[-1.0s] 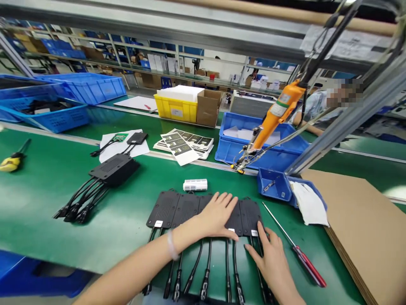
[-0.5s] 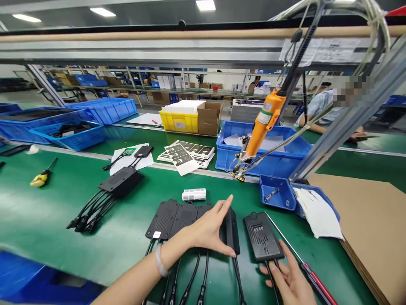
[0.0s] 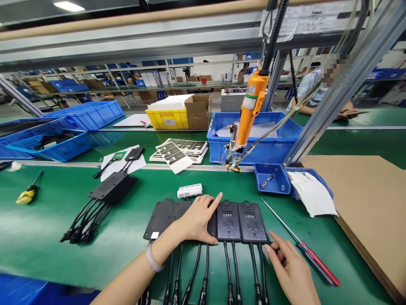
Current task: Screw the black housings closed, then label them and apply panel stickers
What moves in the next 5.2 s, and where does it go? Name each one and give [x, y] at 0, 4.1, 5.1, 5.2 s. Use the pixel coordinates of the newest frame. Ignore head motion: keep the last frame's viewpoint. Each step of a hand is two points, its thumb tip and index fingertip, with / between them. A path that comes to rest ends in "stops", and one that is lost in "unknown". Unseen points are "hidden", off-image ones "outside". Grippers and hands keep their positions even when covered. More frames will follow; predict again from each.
white sheet of panel stickers: [174, 156] [189, 229] [184, 220] [184, 220]
black and green panel sticker: hidden [294, 288] [254, 221] [254, 222]
left hand: [217, 247]/[221, 192] [193, 204]/[198, 202] [249, 272]/[244, 239] [249, 274]/[245, 239]
right hand: [267, 245]/[268, 233] [315, 243]/[314, 247] [256, 201]/[258, 203] [256, 201]/[258, 203]

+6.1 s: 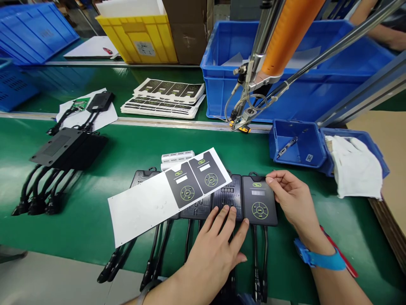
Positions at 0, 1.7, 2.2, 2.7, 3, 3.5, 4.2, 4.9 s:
white sheet of panel stickers: [169, 195] [165, 193] [190, 159] [168, 204] [135, 225] [98, 199] stops
black and green panel sticker: [207, 172] [206, 172] [201, 174] [190, 222] [161, 244] [229, 198] stops
black and green panel sticker: [184, 185] [185, 182] [181, 191] [175, 207] [157, 222] [117, 190] stops
left hand: [248, 255]/[248, 221] [188, 176]/[185, 160] unknown
right hand: [266, 178]/[267, 179] [237, 193]/[231, 177] [204, 157]/[201, 131] [177, 221]/[172, 203] [168, 260]/[135, 278] [238, 179]/[244, 179] [237, 176]/[241, 177] [234, 176]/[238, 178]

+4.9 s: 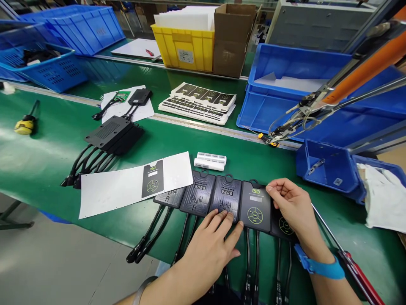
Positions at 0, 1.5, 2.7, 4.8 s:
left hand: [240, 251]/[242, 223] [245, 233]/[249, 166] [246, 233]/[254, 186] [234, 141]/[247, 128]

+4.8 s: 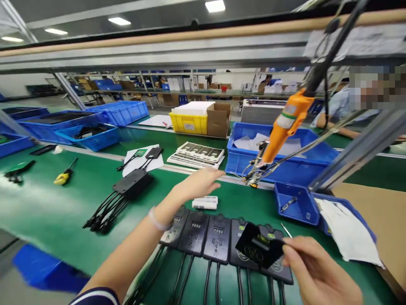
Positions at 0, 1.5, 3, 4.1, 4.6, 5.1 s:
left hand: [219, 185]/[227, 176] [203, 286]/[203, 255] [200, 272]/[206, 255] [200, 225]/[203, 220] [217, 162]/[216, 157] [194, 166]/[199, 166]

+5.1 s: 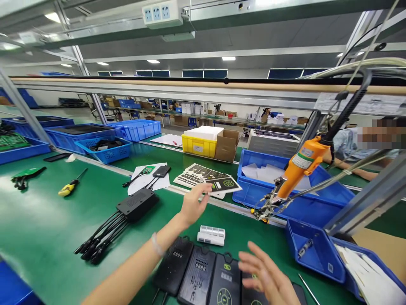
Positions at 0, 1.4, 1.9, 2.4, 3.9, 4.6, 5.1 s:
white sheet of panel stickers: [213, 184] [189, 193] [191, 205] stops
black and green panel sticker: [223, 184] [255, 291] [198, 276] stops
black and green panel sticker: hidden [196, 197] [197, 207] stops
left hand: [206, 192]/[211, 192] [192, 207]/[190, 201] outside/[173, 286] outside/[179, 297] outside/[182, 299] outside/[182, 300] outside/[183, 301]
right hand: [260, 266]/[247, 243] [276, 288]/[282, 277] [212, 253]/[216, 253] [213, 250]/[218, 251] [213, 254]/[217, 252] [211, 254]/[215, 253] [212, 256]/[216, 256]

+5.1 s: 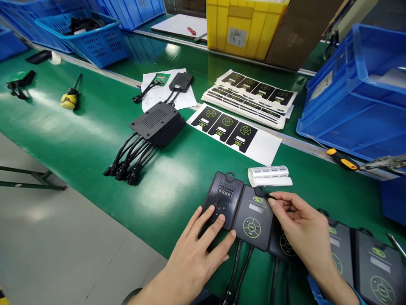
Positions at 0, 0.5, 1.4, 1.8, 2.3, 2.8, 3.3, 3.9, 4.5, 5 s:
white sheet of panel stickers: [233, 134] [233, 134] [233, 134] [231, 132] [229, 130] [232, 119] [231, 119] [266, 123] [247, 126] [247, 126]
black and green panel sticker: [254, 218] [254, 218] [256, 226] stops
black and green panel sticker: [242, 136] [242, 136] [242, 136] [240, 136] [237, 136] [242, 129] [247, 122] [238, 156] [226, 207] [224, 203]
left hand: [223, 246]/[235, 233] [221, 244]/[235, 234] [230, 172]/[229, 154] [218, 144]/[222, 144] [219, 137]/[221, 139] [233, 121]/[236, 123] [229, 117]/[235, 122] [250, 108]/[251, 116] [197, 235]/[201, 221] [198, 234]/[201, 222]
right hand: [271, 200]/[271, 197] [271, 200]/[274, 193] [255, 163]/[252, 161] unknown

